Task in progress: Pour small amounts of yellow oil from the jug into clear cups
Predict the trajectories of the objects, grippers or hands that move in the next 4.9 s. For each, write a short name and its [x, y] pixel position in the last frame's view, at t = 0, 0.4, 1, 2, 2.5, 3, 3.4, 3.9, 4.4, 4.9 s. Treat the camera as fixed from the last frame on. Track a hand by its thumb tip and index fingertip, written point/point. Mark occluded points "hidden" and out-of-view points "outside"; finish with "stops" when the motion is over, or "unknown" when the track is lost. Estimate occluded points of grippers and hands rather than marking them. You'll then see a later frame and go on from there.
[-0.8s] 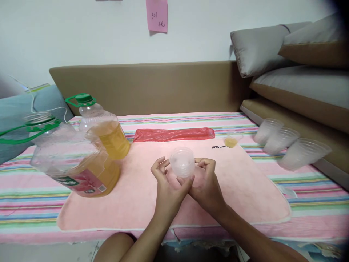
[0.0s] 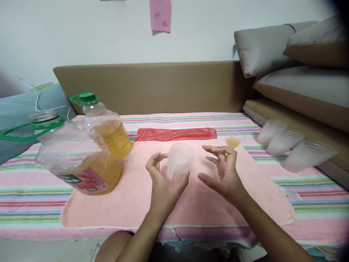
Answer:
stack of clear plastic cups: [179, 162] [188, 168] [190, 168] [190, 169] [190, 169] [184, 165] [163, 156] [165, 158] [166, 158] [169, 160]
single clear plastic cup: hidden hidden hidden hidden hidden [220, 144] [203, 163] [196, 171] stops
left hand: [185, 172]/[160, 155] [191, 178]/[174, 159] [190, 179]/[177, 159] [191, 180]/[189, 166] [191, 180]/[190, 168] [186, 175]/[180, 162] [172, 163]/[147, 152] [174, 164]/[149, 153] [175, 165]/[149, 153] [177, 168]/[151, 154]
right hand: [196, 174]/[214, 154] [197, 178]/[215, 154] [197, 177]/[212, 154] [199, 171]/[211, 154] [198, 172]/[210, 154] [234, 147]/[249, 140] [203, 167]/[216, 147] [192, 177]/[201, 152] [192, 178]/[200, 152] [194, 173]/[205, 149]

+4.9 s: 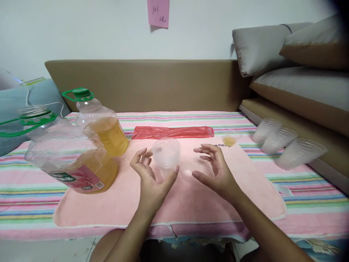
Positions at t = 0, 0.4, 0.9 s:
stack of clear plastic cups: [166, 158] [185, 167] [212, 153]
left hand: [174, 166]/[147, 152] [189, 181]/[165, 153] [177, 179]/[163, 151]
right hand: [191, 171]/[202, 147] [185, 187]/[195, 151] [212, 164]/[226, 141]

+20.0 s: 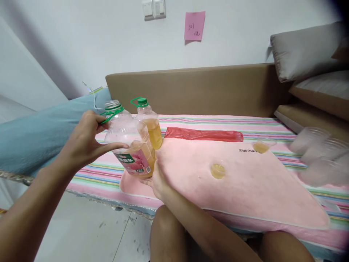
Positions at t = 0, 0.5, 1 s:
left hand: [127, 147]/[106, 125] [127, 149]/[114, 132] [132, 152]/[123, 135]

